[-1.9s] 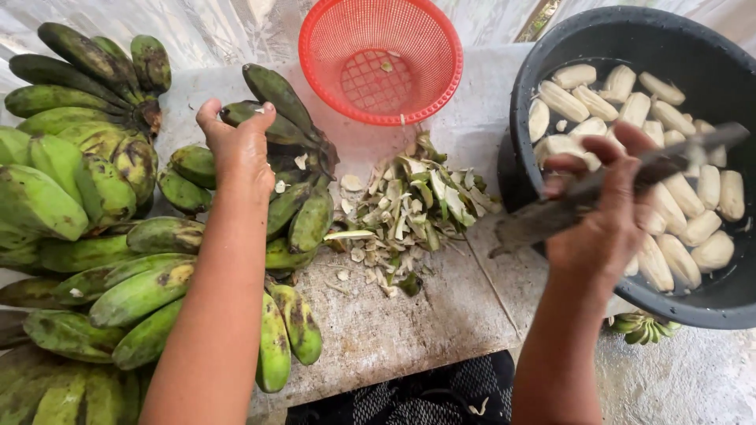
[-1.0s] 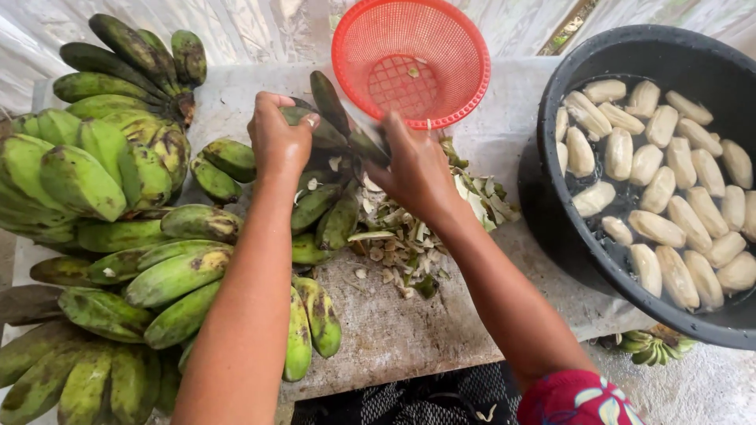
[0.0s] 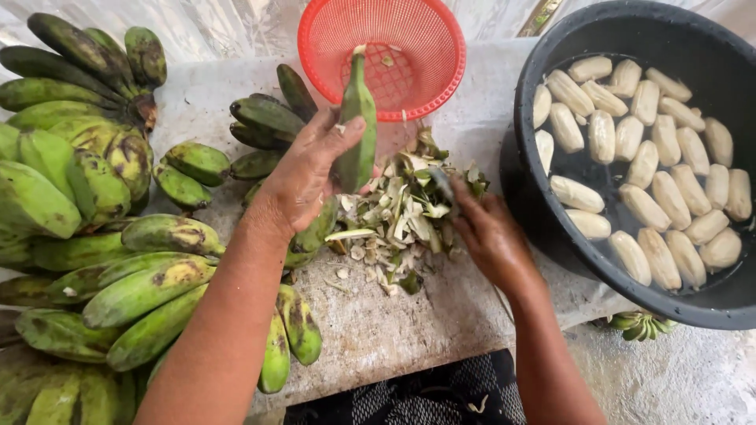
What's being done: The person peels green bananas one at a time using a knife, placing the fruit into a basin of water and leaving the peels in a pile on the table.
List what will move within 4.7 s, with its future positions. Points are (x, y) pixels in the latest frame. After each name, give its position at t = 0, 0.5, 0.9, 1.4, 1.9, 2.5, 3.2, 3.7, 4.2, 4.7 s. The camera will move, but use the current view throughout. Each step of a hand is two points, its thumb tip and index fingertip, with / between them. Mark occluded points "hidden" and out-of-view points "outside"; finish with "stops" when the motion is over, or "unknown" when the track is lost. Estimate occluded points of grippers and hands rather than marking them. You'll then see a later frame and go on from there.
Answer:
knife: (455, 201) (460, 225) (435, 217) (438, 211) (457, 221) (450, 221) (406, 223) (416, 215) (446, 189) (477, 217)
green banana: (356, 130) (376, 140) (404, 180) (424, 182) (413, 184) (419, 212) (393, 167) (396, 166) (401, 154) (392, 173)
left hand: (355, 122)/(366, 112) (400, 182)/(390, 138) (418, 216)/(414, 163) (407, 195)/(416, 163) (425, 221)/(427, 173) (437, 251)/(430, 209) (374, 150)/(392, 152) (379, 155)/(401, 157) (400, 167)/(399, 141) (393, 163)/(408, 157)
right hand: (451, 219)/(455, 181) (456, 247)/(452, 203) (427, 222)/(433, 176) (434, 199)/(432, 168) (464, 211)/(440, 189) (457, 206)/(440, 190) (383, 233)/(436, 166) (390, 223)/(439, 154) (450, 185)/(441, 146) (489, 185)/(468, 150)

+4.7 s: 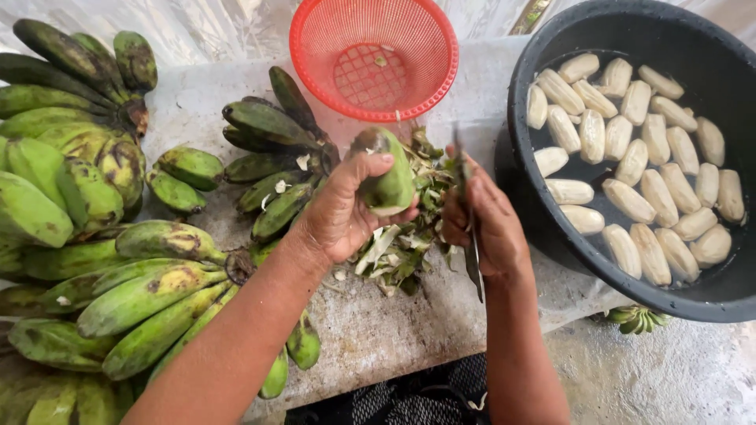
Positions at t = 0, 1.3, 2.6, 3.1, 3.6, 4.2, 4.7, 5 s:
knife: (469, 215) (405, 231) (405, 230) (420, 235) (422, 241) (426, 248) (441, 229) (459, 229)
green banana: (383, 172) (378, 176) (376, 171) (377, 174) (381, 174) (392, 176) (399, 174) (398, 191)
left hand: (384, 162)/(399, 156) (346, 140)/(382, 146) (356, 144)/(372, 145) (356, 147)/(375, 138) (375, 161)/(387, 145) (410, 176)/(402, 145) (410, 172)/(409, 145) (400, 163)/(417, 156)
right hand: (480, 183)/(459, 148) (399, 248)/(403, 190) (400, 232)/(405, 175) (416, 226)/(402, 173) (423, 226)/(402, 173) (439, 218)/(419, 185) (454, 203)/(427, 196) (471, 203)/(438, 213)

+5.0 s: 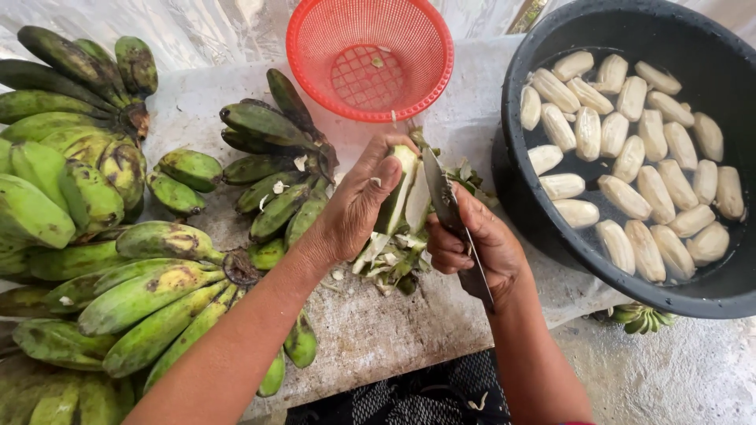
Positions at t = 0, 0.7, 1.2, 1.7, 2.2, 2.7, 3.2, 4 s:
knife: (457, 227) (463, 237) (401, 236) (421, 231) (403, 238) (409, 246) (431, 242) (439, 240)
green banana: (396, 189) (361, 166) (375, 168) (379, 176) (371, 171) (374, 170) (391, 174) (392, 166)
strip of banana peel: (417, 198) (442, 201) hidden hidden hidden hidden hidden hidden
left hand: (397, 161)/(415, 153) (328, 118)/(368, 140) (341, 131)/(381, 139) (345, 145)/(375, 142) (331, 137)/(369, 135) (342, 142)/(367, 135) (376, 156)/(381, 138) (368, 149)/(384, 123)
right hand: (469, 201)/(436, 210) (468, 216)/(450, 189) (392, 252)/(405, 192) (422, 216)/(412, 190) (399, 250)/(407, 198) (415, 230)/(401, 196) (423, 232)/(424, 188) (460, 201)/(430, 176)

